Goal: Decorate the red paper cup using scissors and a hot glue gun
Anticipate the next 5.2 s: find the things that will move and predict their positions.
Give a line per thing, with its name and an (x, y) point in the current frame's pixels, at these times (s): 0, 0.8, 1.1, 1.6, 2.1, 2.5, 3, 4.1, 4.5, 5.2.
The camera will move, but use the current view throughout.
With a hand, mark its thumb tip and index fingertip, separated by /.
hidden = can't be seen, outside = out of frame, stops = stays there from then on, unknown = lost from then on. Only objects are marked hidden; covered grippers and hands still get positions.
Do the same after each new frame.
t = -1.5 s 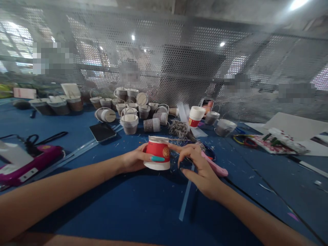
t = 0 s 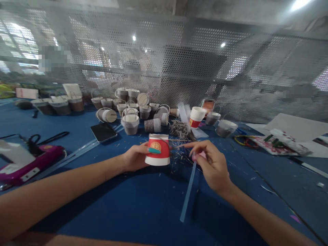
pink hot glue gun: (201, 156) (201, 149) (206, 139) (203, 148) (201, 153) stops
left hand: (151, 152)/(166, 144) (155, 149)/(166, 145) (149, 139)/(163, 144) (156, 157)/(168, 147) (159, 159)/(168, 147) (160, 161)/(168, 147) (158, 160)/(169, 147) (154, 159)/(167, 149) (154, 161)/(168, 150) (158, 159)/(169, 151)
right hand: (196, 156)/(193, 153) (201, 153)/(207, 142) (199, 142)/(204, 146) (192, 151)/(194, 165) (186, 158)/(191, 171) (186, 159)/(190, 169) (187, 156)/(184, 163) (187, 156)/(195, 170) (187, 156)/(197, 171) (186, 159)/(191, 169)

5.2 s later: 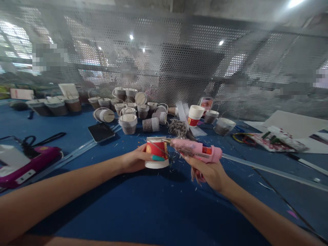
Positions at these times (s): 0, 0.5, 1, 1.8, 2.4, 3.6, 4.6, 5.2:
pink hot glue gun: (198, 151) (209, 138) (209, 145) (216, 154) stops
left hand: (155, 158)/(166, 150) (156, 156)/(165, 147) (157, 150)/(163, 144) (151, 154)/(166, 149) (151, 157)/(167, 149) (159, 163)/(166, 149) (149, 161)/(167, 147) (152, 159)/(166, 147)
right hand: (184, 158)/(189, 168) (200, 142)/(203, 150) (209, 151)/(211, 136) (185, 185)/(174, 171) (191, 159)/(190, 150) (182, 176)/(178, 170) (187, 159)/(190, 156) (179, 177)/(178, 168)

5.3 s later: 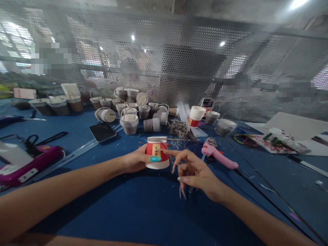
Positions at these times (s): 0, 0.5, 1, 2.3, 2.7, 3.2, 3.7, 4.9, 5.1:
pink hot glue gun: (218, 155) (218, 155) (210, 149) (196, 150) (196, 149) (198, 148) (199, 147) (210, 148) (208, 152)
left hand: (156, 161)/(167, 147) (157, 160)/(168, 148) (154, 153)/(164, 143) (161, 156)/(167, 146) (161, 156)/(166, 146) (159, 155)/(166, 144) stops
right hand: (180, 179)/(179, 167) (196, 153)/(196, 150) (211, 162)/(217, 153) (182, 157)/(193, 173) (186, 159)/(191, 172) (185, 158)/(195, 169) (189, 157)/(199, 165) (218, 150)/(222, 144) (212, 155)/(209, 138)

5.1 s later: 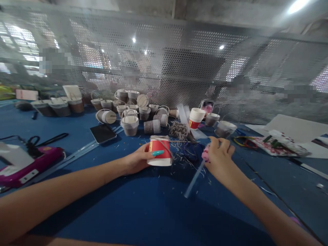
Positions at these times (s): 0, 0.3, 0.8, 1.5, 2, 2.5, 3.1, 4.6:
red paper cup with twine wrapping: (160, 151) (160, 152) (161, 154) (159, 156) (159, 157) (160, 156) (159, 158) (155, 149)
pink hot glue gun: (208, 154) (218, 161) (218, 161) (218, 161) (218, 161) (218, 161) (218, 161) (207, 153)
left hand: (158, 155)/(166, 148) (157, 158)/(166, 147) (155, 160)/(168, 149) (160, 163)/(168, 150) (159, 167)/(168, 153) (161, 167)/(168, 151) (158, 169)/(169, 152) (152, 150)/(163, 147)
right hand: (212, 158)/(209, 140) (194, 174)/(180, 162) (190, 183)/(181, 167) (190, 175)/(187, 166) (187, 172)/(187, 164) (184, 180)/(175, 174) (183, 181)/(176, 177) (204, 164)/(211, 152)

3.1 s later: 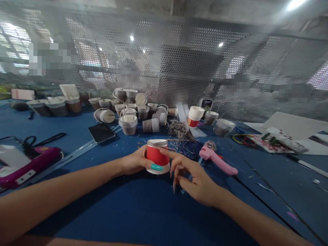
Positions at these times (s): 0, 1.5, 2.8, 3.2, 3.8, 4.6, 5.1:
red paper cup with twine wrapping: (158, 156) (153, 147) (157, 152) (157, 153) (158, 151) (157, 151) (155, 153)
pink hot glue gun: (217, 159) (206, 151) (197, 151) stops
left hand: (156, 167)/(167, 151) (150, 149)/(162, 146) (154, 158)/(165, 148) (156, 159)/(166, 149) (153, 156)/(166, 145) (152, 157)/(165, 145) (152, 159)/(165, 149)
right hand: (182, 179)/(174, 176) (203, 162)/(210, 150) (185, 158)/(196, 177) (184, 158)/(195, 176) (187, 156)/(200, 175) (188, 156)/(202, 175) (187, 157)/(197, 176)

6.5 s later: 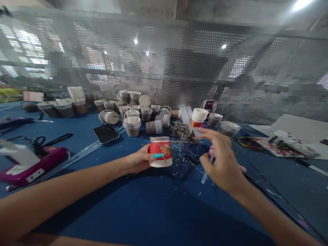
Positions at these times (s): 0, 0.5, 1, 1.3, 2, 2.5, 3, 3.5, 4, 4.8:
left hand: (157, 157)/(168, 146) (156, 154)/(168, 146) (158, 153)/(168, 147) (158, 154)/(168, 147) (159, 154)/(170, 148) (156, 151)/(168, 151) (164, 167)/(171, 150) (167, 168)/(169, 147) (166, 170)/(170, 150) (160, 170)/(170, 150)
right hand: (206, 155)/(199, 143) (196, 175)/(192, 185) (190, 157)/(192, 147) (187, 153)/(191, 145) (197, 151)/(190, 144) (176, 181)/(173, 173) (188, 158)/(186, 159) (180, 172)/(179, 171) (186, 163)/(184, 168) (187, 163)/(184, 170)

